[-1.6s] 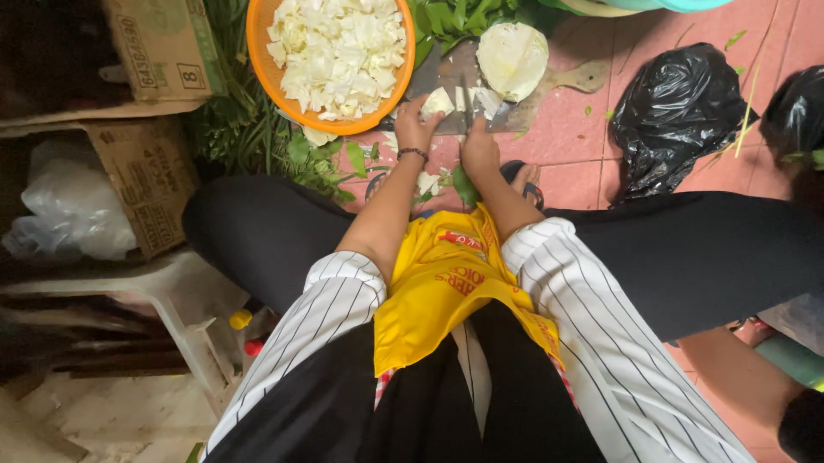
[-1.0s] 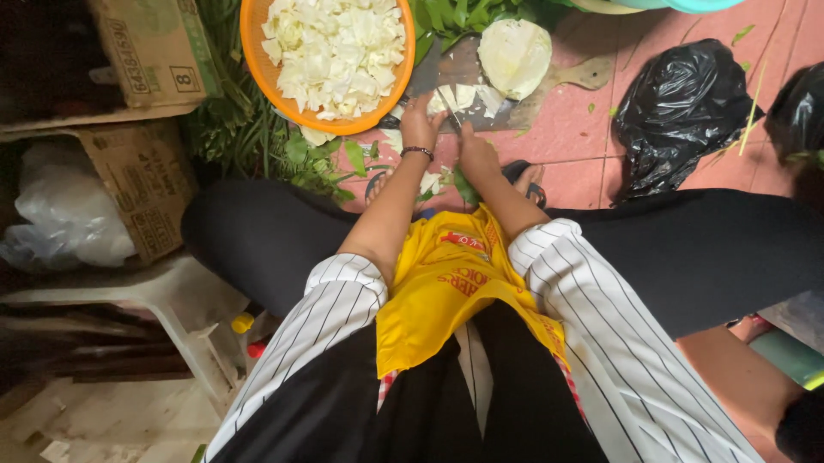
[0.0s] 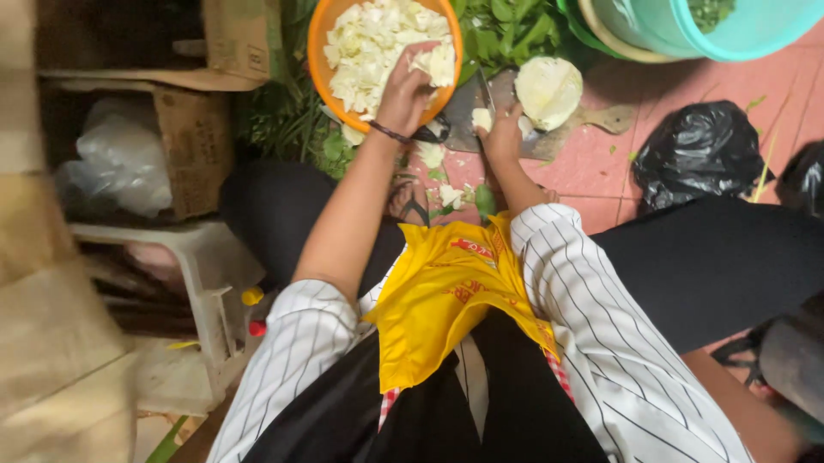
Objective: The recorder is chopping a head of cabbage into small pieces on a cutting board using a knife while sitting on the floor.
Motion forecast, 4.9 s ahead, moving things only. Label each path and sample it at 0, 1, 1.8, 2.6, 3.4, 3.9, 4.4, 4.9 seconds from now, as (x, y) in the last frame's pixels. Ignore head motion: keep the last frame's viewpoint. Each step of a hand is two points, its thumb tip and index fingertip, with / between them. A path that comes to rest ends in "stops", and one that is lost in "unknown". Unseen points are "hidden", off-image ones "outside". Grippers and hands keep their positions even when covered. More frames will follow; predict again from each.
kitchen knife with white handle: (488, 98) (359, 6) (380, 15) (387, 5) (358, 26) (367, 20) (375, 17) (377, 19)
small cabbage wedge: (436, 63) (343, 43) (342, 40) (335, 40) (339, 56) (345, 47) (356, 50) (354, 53)
left hand: (424, 77)/(428, 49) (351, 42)/(351, 29) (326, 27)/(337, 12) (313, 27)/(330, 19) (319, 28)/(341, 32) (326, 35)/(344, 40) (344, 45)/(350, 27) (358, 61)/(360, 39)
right hand: (474, 125)/(493, 104) (332, 26)/(340, 24) outside/(363, 2) (364, 2)/(361, 10) (340, 35)/(348, 42) (354, 43)/(353, 47) (361, 35)/(361, 26) (361, 41)/(365, 41)

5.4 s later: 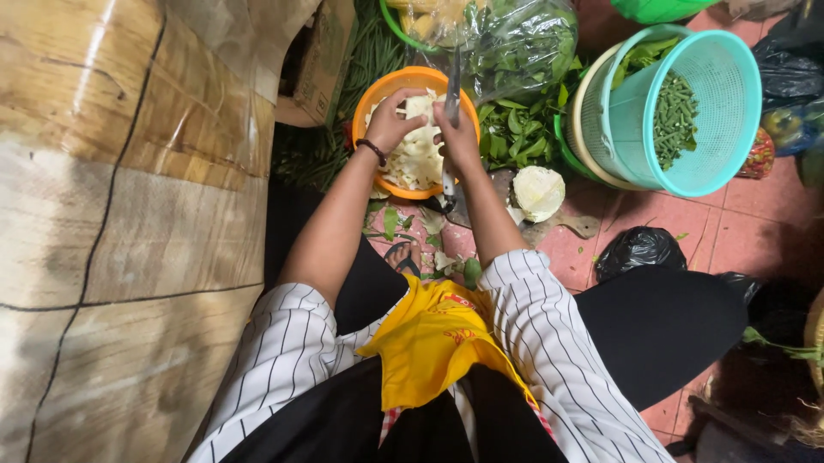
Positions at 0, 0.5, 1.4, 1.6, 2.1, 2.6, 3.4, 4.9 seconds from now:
kitchen knife with white handle: (452, 108) (460, 103) (468, 106) (462, 103) (460, 102) (462, 106) (420, 108) (422, 112)
left hand: (428, 119)/(426, 94) (432, 117)/(438, 103) (422, 104)/(425, 103) (438, 117)/(423, 106) (435, 132)/(429, 110) (419, 121)/(406, 103) (418, 114)/(406, 102) (409, 100)/(404, 91)
right hand: (439, 108)/(437, 106) (438, 114)/(438, 107) (449, 109)/(452, 107) (439, 115)/(442, 99) (436, 106)/(441, 110) (454, 98)/(451, 104) (423, 114)/(426, 100) (422, 111)/(417, 99)

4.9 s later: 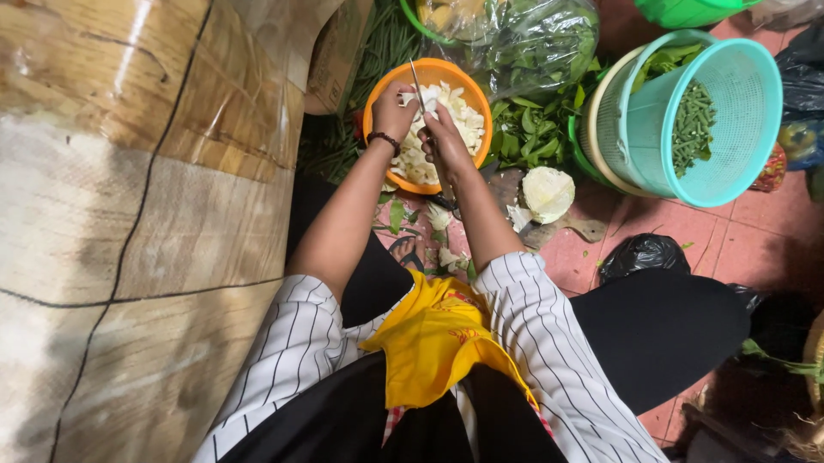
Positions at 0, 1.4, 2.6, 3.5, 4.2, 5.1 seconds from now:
kitchen knife with white handle: (426, 116) (650, 174) (478, 106) (478, 114) (440, 119) (451, 106)
left hand: (414, 101)/(409, 91) (423, 137)/(424, 120) (443, 124)/(451, 102) (442, 120)/(436, 100) (420, 98)/(412, 91) (401, 132)/(406, 128)
right hand: (426, 114)/(422, 101) (629, 185)/(622, 169) (455, 112)/(451, 111) (455, 118)/(457, 112) (440, 119)/(440, 114) (454, 112)/(467, 99)

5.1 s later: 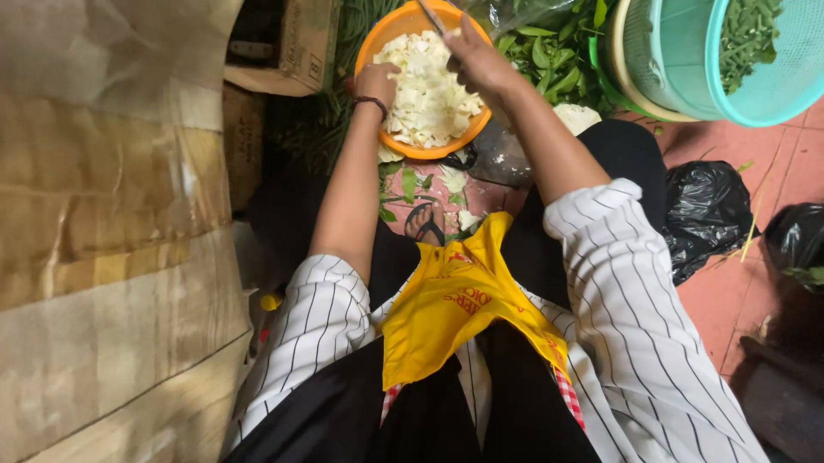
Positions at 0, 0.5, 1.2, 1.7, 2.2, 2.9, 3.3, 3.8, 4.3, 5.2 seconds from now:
kitchen knife with white handle: (442, 31) (660, 98) (740, 244) (737, 240) (725, 220) (701, 177) (700, 172) (696, 170) (700, 163) (667, 171)
orange bowl of chopped cabbage: (424, 80) (424, 80) (424, 80) (424, 80) (424, 80) (424, 80) (424, 80) (424, 80) (424, 80) (403, 87)
left hand: (396, 77)/(401, 70) (400, 107)/(406, 97) (393, 79)/(384, 61) (401, 92)/(415, 78) (401, 74)/(403, 60) (535, 168)/(539, 115) (406, 93)/(360, 82) (460, 92)/(435, 71) (493, 189)/(483, 169) (395, 134)/(389, 134)
right hand: (446, 37)/(460, 17) (680, 42)/(664, 48) (766, 185)/(743, 193) (762, 211)/(737, 221) unknown

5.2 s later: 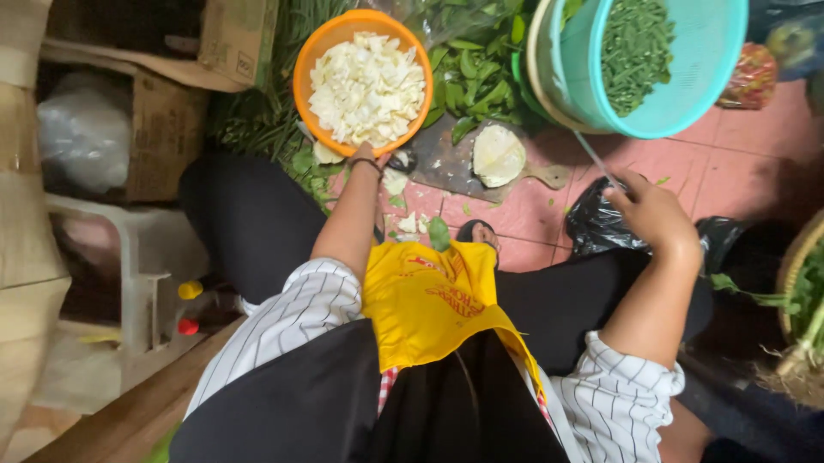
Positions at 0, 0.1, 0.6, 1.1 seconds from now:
kitchen knife with white handle: (605, 171) (601, 167) (673, 87) (644, 93)
orange bowl of chopped cabbage: (363, 85) (359, 83) (341, 66) (316, 36)
left hand: (367, 136)/(362, 136) (363, 134)/(356, 136) (368, 114)/(371, 108) (350, 82)/(351, 66)
right hand: (608, 192)/(614, 170) (605, 189)/(610, 164) (640, 112)/(647, 115) (613, 94)/(607, 105)

